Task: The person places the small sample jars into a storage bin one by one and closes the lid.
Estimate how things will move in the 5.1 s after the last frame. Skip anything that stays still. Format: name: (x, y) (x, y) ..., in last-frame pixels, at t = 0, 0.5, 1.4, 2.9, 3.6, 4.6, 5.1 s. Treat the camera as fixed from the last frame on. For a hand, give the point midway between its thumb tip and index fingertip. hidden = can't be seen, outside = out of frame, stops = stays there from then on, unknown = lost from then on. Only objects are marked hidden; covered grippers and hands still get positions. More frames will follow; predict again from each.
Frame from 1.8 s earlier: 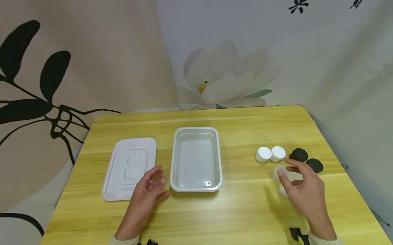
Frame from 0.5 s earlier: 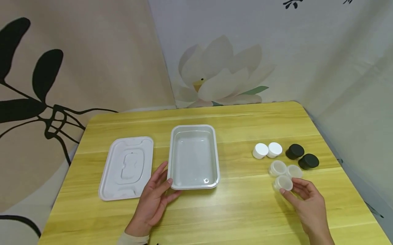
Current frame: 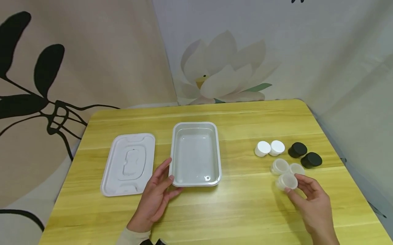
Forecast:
small translucent jar: (287, 182) (253, 147) (191, 137) (185, 139) stops
small translucent jar: (297, 170) (297, 170) (297, 170) (297, 170) (297, 170) (296, 172) (312, 169)
right hand: (285, 180) (251, 147) (189, 136) (218, 132) (297, 159) (293, 172) (309, 169)

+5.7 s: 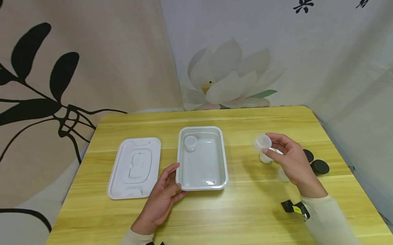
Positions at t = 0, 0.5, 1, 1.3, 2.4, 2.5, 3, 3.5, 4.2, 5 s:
small translucent jar: (263, 143) (215, 138) (194, 147) (190, 153) stops
small translucent jar: (282, 175) (282, 175) (282, 175) (282, 175) (282, 175) (282, 175) (282, 175) (282, 175) (285, 174) (280, 161)
right hand: (259, 143) (213, 138) (191, 148) (188, 152) (194, 141) (198, 138) (235, 132) (276, 151) (283, 171) (278, 160)

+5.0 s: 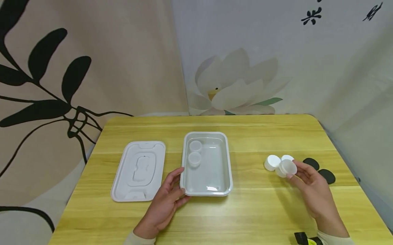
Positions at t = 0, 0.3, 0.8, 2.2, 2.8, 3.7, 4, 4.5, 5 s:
small translucent jar: (286, 169) (266, 154) (218, 153) (194, 171) stops
right hand: (284, 167) (263, 154) (216, 152) (193, 171) (204, 159) (280, 155) (311, 162) (335, 174) (325, 176)

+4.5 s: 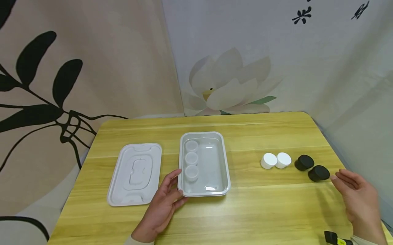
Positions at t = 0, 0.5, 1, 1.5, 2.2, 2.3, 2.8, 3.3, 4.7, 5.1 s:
small black jar: (319, 174) (319, 174) (317, 173) (318, 174) (303, 150) (296, 145) (251, 135) (220, 138) (203, 144) (202, 145)
right hand: (330, 170) (320, 172) (317, 171) (320, 172) (306, 148) (297, 144) (251, 131) (219, 135) (202, 141) (202, 143)

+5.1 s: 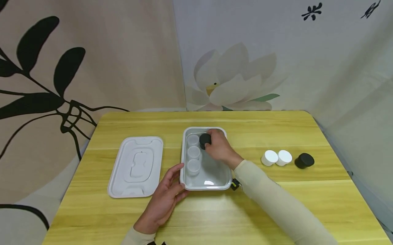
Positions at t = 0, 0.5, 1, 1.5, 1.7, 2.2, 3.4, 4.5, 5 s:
small black jar: (304, 161) (304, 161) (304, 161) (304, 161) (304, 161) hidden (305, 162) (302, 142) (264, 128)
right hand: (204, 139) (204, 141) (201, 134) (227, 129) (245, 130) (286, 137) (303, 157) (301, 139) (264, 126)

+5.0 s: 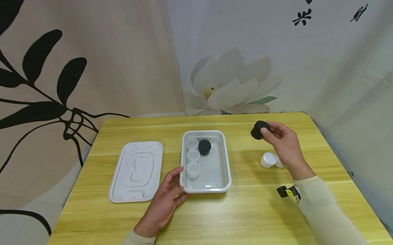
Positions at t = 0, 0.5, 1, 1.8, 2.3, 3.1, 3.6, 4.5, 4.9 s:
small black jar: (260, 130) (222, 139) (207, 152) (205, 155) (203, 157) (209, 157) stops
right hand: (260, 127) (222, 135) (203, 148) (202, 152) (202, 155) (220, 140) (253, 138) (281, 158) (277, 156)

